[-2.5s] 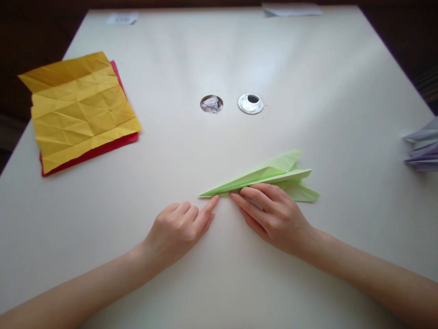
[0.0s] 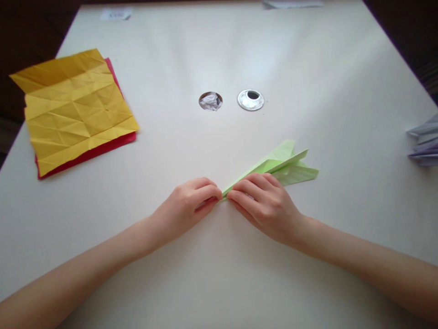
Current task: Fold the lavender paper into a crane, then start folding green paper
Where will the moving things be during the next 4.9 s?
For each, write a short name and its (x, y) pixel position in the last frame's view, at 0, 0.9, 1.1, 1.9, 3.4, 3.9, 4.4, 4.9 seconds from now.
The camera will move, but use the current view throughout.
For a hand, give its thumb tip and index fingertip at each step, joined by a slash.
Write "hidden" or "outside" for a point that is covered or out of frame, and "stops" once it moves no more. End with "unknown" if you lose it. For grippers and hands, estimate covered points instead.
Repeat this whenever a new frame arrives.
left hand: (214, 199)/(220, 203) (218, 203)/(237, 200) (217, 203)/(237, 198) (218, 201)/(239, 192) (208, 212)/(228, 198) (209, 216)/(226, 200) (218, 214)/(226, 198) (218, 214)/(226, 198)
right hand: (239, 196)/(233, 200) (263, 189)/(261, 189) (263, 185)/(262, 186) (258, 181)/(256, 183) stops

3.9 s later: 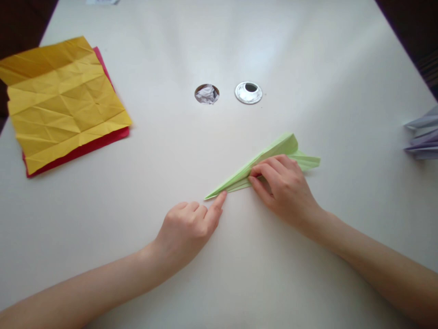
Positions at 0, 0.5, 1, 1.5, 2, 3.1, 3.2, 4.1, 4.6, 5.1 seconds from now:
left hand: (206, 212)/(223, 195) (215, 210)/(223, 194) (215, 210)/(223, 194) (210, 209)/(219, 196) (212, 213)/(218, 197) (212, 209)/(224, 193) (217, 209)/(226, 192) (205, 213)/(214, 196) (205, 214)/(213, 198) (202, 214)/(210, 199)

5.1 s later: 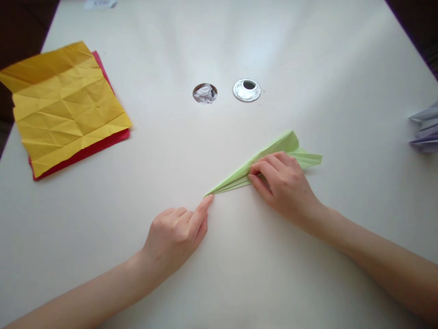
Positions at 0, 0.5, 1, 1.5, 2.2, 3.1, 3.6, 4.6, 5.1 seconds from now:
left hand: (202, 213)/(210, 198) (200, 216)/(206, 200) (219, 207)/(227, 191) (207, 210)/(214, 193) (201, 212)/(209, 196) (231, 192)/(242, 182) (229, 191)/(244, 181) (229, 189)/(243, 178) (228, 192)/(241, 180)
right hand: (253, 173)/(254, 178) (253, 173)/(254, 178) (253, 174)/(254, 178) (253, 174)/(254, 178) (253, 173)/(254, 178) (253, 174)/(254, 178) (261, 171)/(265, 175) (267, 182)/(260, 177) (274, 189)/(268, 170)

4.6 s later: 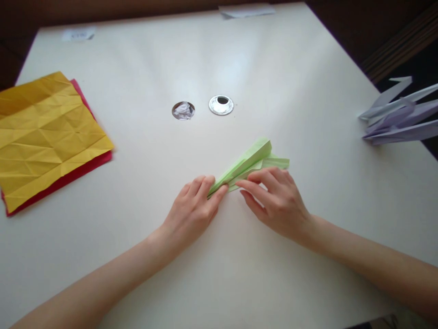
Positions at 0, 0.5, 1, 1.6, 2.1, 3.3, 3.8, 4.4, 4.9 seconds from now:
left hand: (215, 198)/(226, 186) (214, 201)/(224, 188) (212, 200)/(224, 187) (212, 201)/(226, 187) (214, 214)/(223, 193) (187, 222)/(194, 203) (184, 225)/(191, 206) (214, 208)/(223, 192) (206, 208)/(221, 193)
right hand: (247, 187)/(240, 183) (255, 193)/(249, 175) (267, 184)/(262, 167) (247, 194)/(236, 185) (241, 201)/(233, 189) (242, 200)/(234, 189) (242, 201)/(234, 190) (243, 200)/(234, 189) (273, 185)/(267, 173)

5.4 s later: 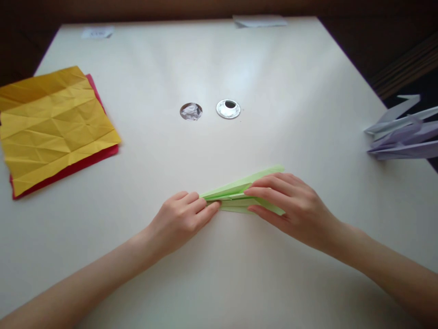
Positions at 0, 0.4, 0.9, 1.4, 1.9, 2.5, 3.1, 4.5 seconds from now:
green folded paper: (245, 192) (242, 195) (239, 196) (238, 198) (239, 203) (243, 210) (245, 212) (246, 220)
left hand: (208, 211)/(215, 207) (211, 206)/(215, 207) (209, 205)/(216, 205) (211, 203)/(217, 201) (212, 201)/(219, 200) (209, 204)/(217, 203) (206, 209)/(218, 206) (201, 204)/(211, 202)
right hand: (254, 203)/(249, 198) (252, 200)/(246, 202) (249, 200)/(246, 205) (249, 195)/(243, 199) (245, 194)/(241, 195) (237, 190)/(234, 195) (246, 191)/(245, 192) (238, 202)/(237, 210)

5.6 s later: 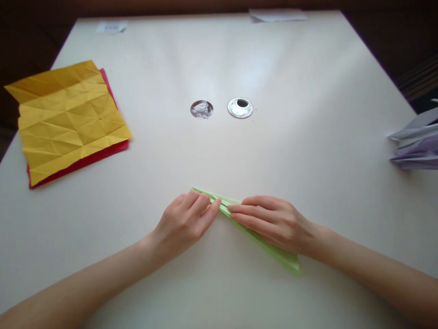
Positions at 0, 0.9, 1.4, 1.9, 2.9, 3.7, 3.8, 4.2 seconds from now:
left hand: (206, 206)/(219, 201) (204, 205)/(212, 201) (207, 204)/(207, 200) (195, 204)/(209, 198) (198, 208)/(213, 203) (206, 219)/(214, 211) stops

